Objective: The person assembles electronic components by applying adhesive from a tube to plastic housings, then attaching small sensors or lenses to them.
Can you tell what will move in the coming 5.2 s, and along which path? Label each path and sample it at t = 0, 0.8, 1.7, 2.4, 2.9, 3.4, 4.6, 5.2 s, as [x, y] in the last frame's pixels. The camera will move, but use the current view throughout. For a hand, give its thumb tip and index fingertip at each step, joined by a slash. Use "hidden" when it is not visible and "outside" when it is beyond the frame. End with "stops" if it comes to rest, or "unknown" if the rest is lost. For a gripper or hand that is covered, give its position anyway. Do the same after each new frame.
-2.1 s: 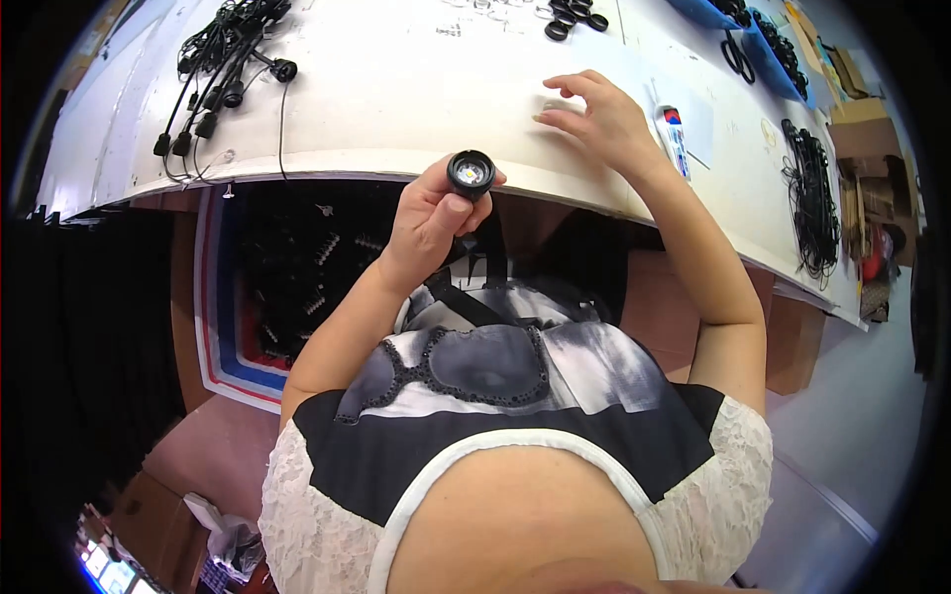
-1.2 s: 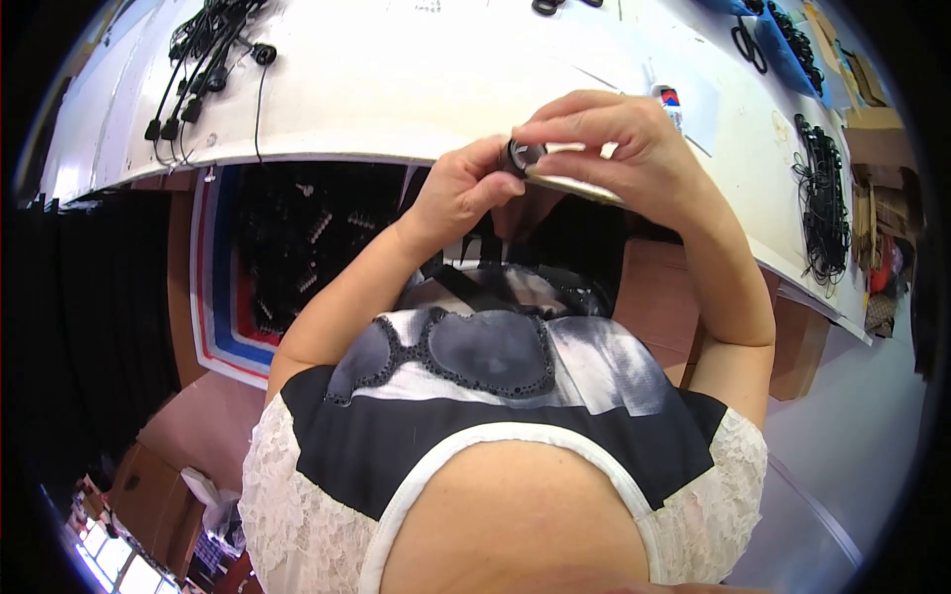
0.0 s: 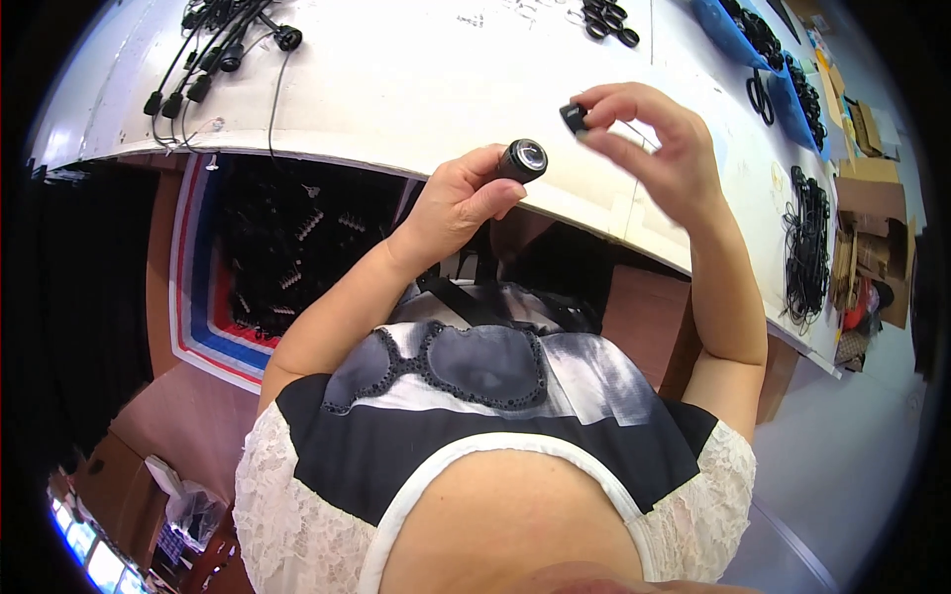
black cylindrical plastic housing: [520, 162] [575, 222] [581, 236] [582, 238] [582, 239] [584, 229] [587, 240] [590, 244]
black ribbed ring cap: [574, 117] [603, 223] [608, 240] [611, 244] [610, 241] [611, 230] [614, 239] [618, 244]
left hand: [524, 186]/[535, 170] [573, 245]/[580, 229] [583, 259]/[584, 249] [587, 262]/[592, 251] [587, 263]/[590, 248] [585, 264]/[591, 239] [592, 265]/[597, 250] [594, 272]/[599, 256]
right hand: [587, 131]/[590, 110] [605, 248]/[594, 201] [604, 264]/[606, 212] [612, 268]/[609, 222] [614, 261]/[607, 214] [616, 256]/[610, 208] [614, 270]/[619, 216] [618, 274]/[615, 227]

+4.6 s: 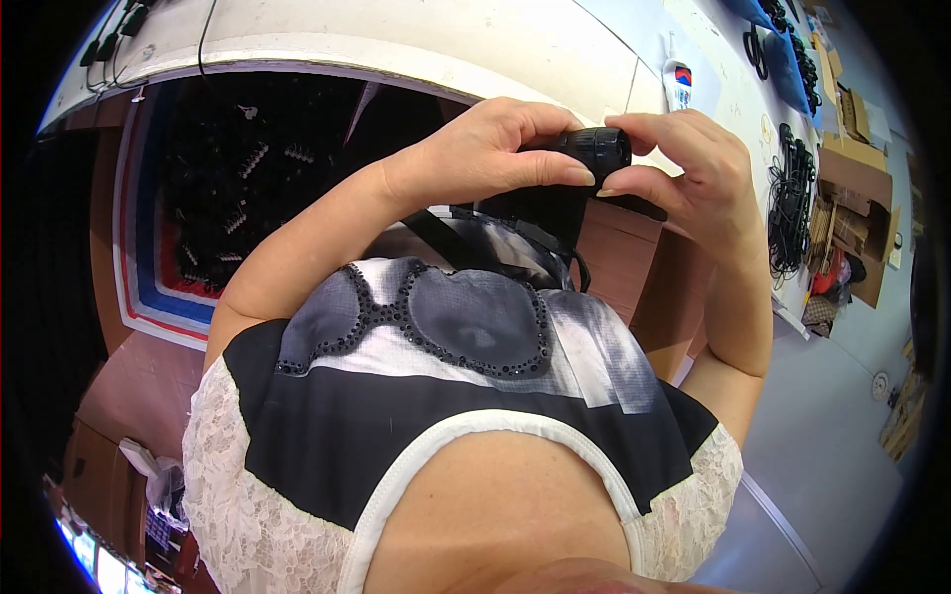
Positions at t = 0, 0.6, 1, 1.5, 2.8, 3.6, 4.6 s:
black cylindrical plastic housing: [580, 151] [582, 157] [582, 156] [581, 156] [580, 159] [584, 167] [597, 160]
black ribbed ring cap: [614, 151] [617, 158] [620, 156] [617, 158] [617, 160] [617, 167] [634, 156]

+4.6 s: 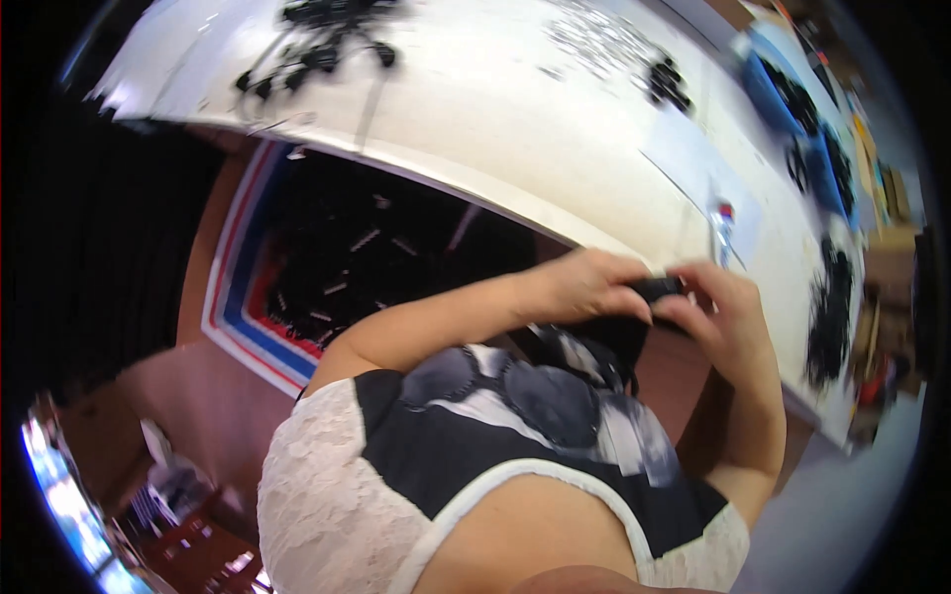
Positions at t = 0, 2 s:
left hand: [645, 316]/[641, 293] [596, 187]/[609, 173]

